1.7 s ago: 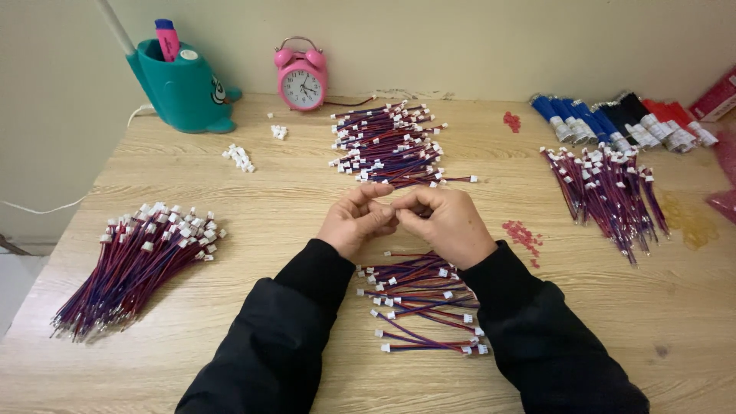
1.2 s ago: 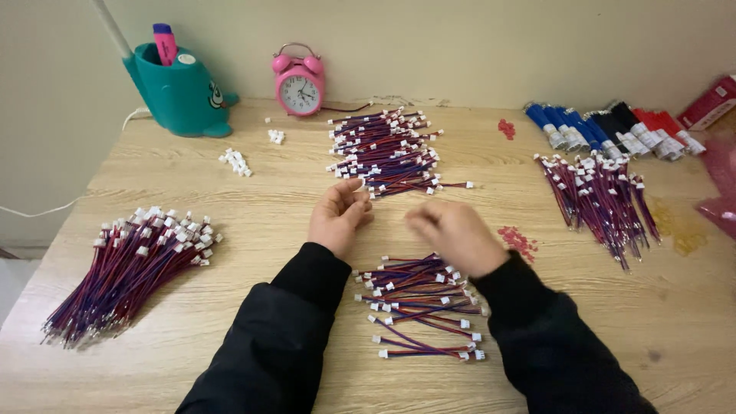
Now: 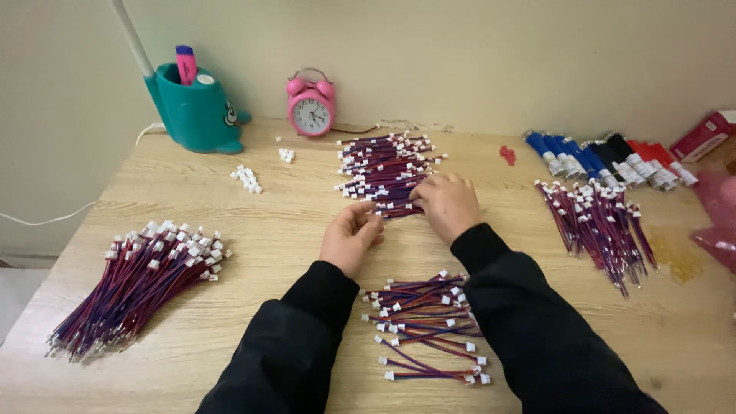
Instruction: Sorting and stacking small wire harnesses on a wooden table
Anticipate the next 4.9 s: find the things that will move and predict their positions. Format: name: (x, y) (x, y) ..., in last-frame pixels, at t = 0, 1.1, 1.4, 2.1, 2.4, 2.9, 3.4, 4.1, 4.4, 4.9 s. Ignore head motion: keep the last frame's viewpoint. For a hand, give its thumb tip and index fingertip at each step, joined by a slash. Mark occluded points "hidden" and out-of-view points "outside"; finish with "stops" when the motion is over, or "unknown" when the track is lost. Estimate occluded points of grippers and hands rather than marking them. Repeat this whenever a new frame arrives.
red and blue wire harness with white connectors: (403, 212) (435, 222) (438, 226) (438, 230) (439, 230) (416, 232) (410, 226) (423, 230) (416, 232) (408, 231)
left hand: (379, 221)/(375, 206) (398, 228)/(397, 221) (399, 228)/(397, 220) (398, 230)/(398, 222) (398, 231)/(398, 224) (396, 227)/(393, 217) stops
right hand: (415, 203)/(414, 200) (523, 261)/(524, 256) (503, 259)/(504, 252) (487, 258)/(489, 252) (503, 233)/(504, 232) (422, 234)/(422, 221) (412, 226)/(411, 218) (405, 236)/(411, 226) (404, 236)/(406, 230) (406, 233)/(403, 227)

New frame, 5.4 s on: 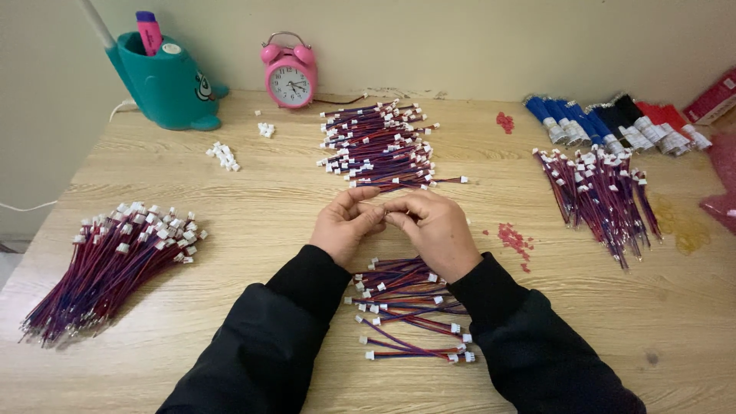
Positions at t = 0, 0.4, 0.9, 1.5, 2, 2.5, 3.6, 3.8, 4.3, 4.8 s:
red and blue wire harness with white connectors: hidden hidden hidden hidden hidden (396, 189) (405, 198) (410, 204) (408, 210) (409, 210)
left hand: (381, 210)/(375, 193) (382, 209)/(376, 191) (381, 211)/(376, 190) (386, 213)/(384, 194) (365, 200)/(361, 181) (366, 205)/(362, 181) (369, 201)/(373, 189) stops
right hand: (386, 213)/(382, 207) (386, 216)/(385, 207) (388, 215)/(383, 210) (388, 219)/(385, 211) (420, 206)/(413, 202) (411, 190)/(416, 186) (490, 230)/(489, 224) (485, 229)/(486, 226) (489, 214)/(491, 211) (484, 227)/(484, 220)

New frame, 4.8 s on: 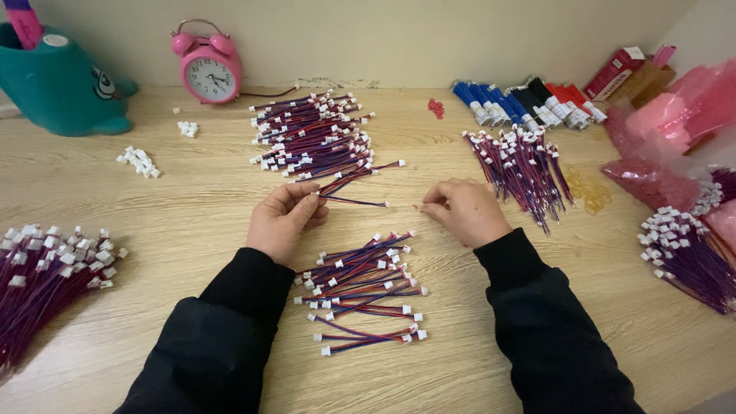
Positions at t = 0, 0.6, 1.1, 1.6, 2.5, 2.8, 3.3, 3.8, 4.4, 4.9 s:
red and blue wire harness with white connectors: (353, 201) (351, 195) (340, 193) (346, 199) (331, 202) (332, 202) (335, 207) hidden hidden hidden
left hand: (315, 199)/(316, 188) (320, 197)/(320, 191) (318, 197)/(320, 187) (322, 199)/(320, 190) (324, 204)/(316, 188) (322, 204)/(313, 185) (332, 209)/(325, 185) (313, 199)/(308, 178) (315, 201)/(311, 181) (307, 191)/(296, 172)
right hand: (426, 210)/(426, 203) (420, 195)/(424, 195) (346, 210)/(341, 194) (330, 202)/(323, 195) (328, 208)/(323, 203) (335, 204)/(326, 198) (334, 214)/(328, 205) (372, 175)/(374, 160) (372, 176)/(371, 168) (371, 171)/(370, 160)

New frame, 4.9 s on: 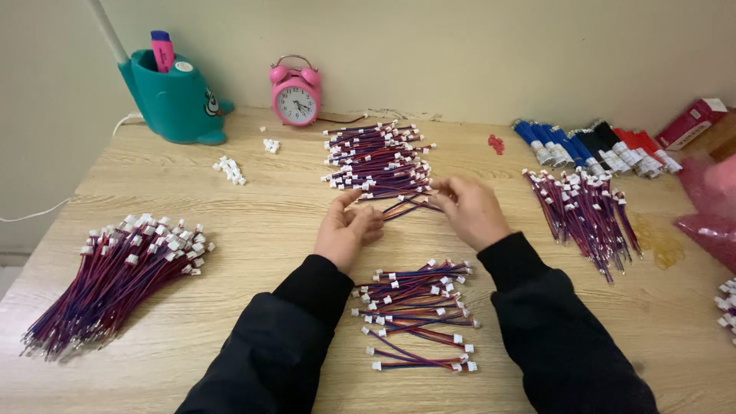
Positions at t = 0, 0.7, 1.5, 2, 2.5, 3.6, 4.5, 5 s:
red and blue wire harness with white connectors: (406, 209) (403, 212) (411, 218) (394, 218) (392, 221) (392, 224) (394, 229) (393, 230)
left hand: (370, 210)/(361, 192) (377, 220)/(378, 209) (380, 217)/(381, 209) (379, 218)/(380, 208) (382, 219)/(376, 202) (385, 225)/(379, 203) (388, 229)/(385, 207) (388, 229)/(386, 206)
right hand: (432, 198)/(432, 187) (483, 241)/(485, 233) (440, 224)/(444, 216) (393, 222)/(392, 208) (391, 222)/(388, 216) (390, 228)/(388, 220) (396, 233)/(396, 229) (391, 234)/(391, 228)

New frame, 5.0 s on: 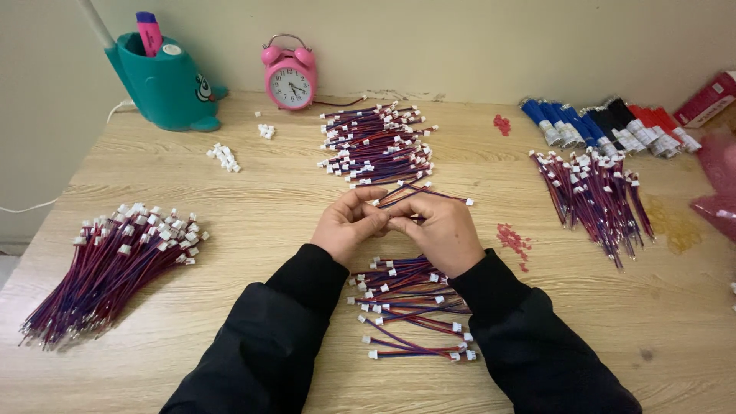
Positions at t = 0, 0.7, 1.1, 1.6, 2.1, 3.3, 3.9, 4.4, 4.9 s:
red and blue wire harness with white connectors: (391, 217) (391, 216) (393, 213) (395, 215) (415, 251) stops
red and blue wire harness with white connectors: (437, 193) (437, 193) (437, 193) (437, 193) (430, 193) (447, 170) (410, 201) (426, 202) (427, 205)
left hand: (386, 216)/(383, 193) (387, 215)/(384, 191) (384, 215)/(381, 190) (390, 215)/(391, 194) (374, 204)/(374, 188) (377, 204)/(378, 190) (379, 201)/(383, 191) (381, 208)/(382, 198) (380, 210)/(382, 201)
right hand: (387, 222)/(386, 215) (386, 219)/(383, 210) (391, 214)/(384, 208) (398, 216)/(388, 206) (446, 193)/(448, 184) (462, 176)/(459, 170) (442, 206)/(436, 197) (528, 235)/(508, 226) (514, 242)/(499, 226)

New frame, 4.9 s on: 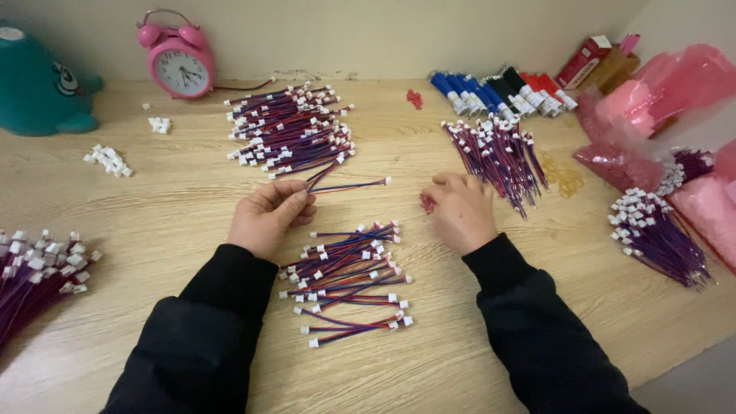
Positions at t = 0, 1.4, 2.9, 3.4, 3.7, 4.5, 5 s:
red and blue wire harness with white connectors: (350, 185) (351, 187) (322, 194) stops
left hand: (304, 196)/(306, 187) (308, 196)/(308, 187) (291, 196)/(292, 188) (294, 190)/(290, 177) (296, 189)/(290, 177) (296, 188)/(288, 176) (302, 193)/(295, 176)
right hand: (437, 209)/(423, 196) (396, 181)/(399, 176) (319, 189)/(316, 169) (316, 190)/(311, 179) (314, 189)/(309, 175) (310, 191)/(305, 182) (310, 197)/(301, 178)

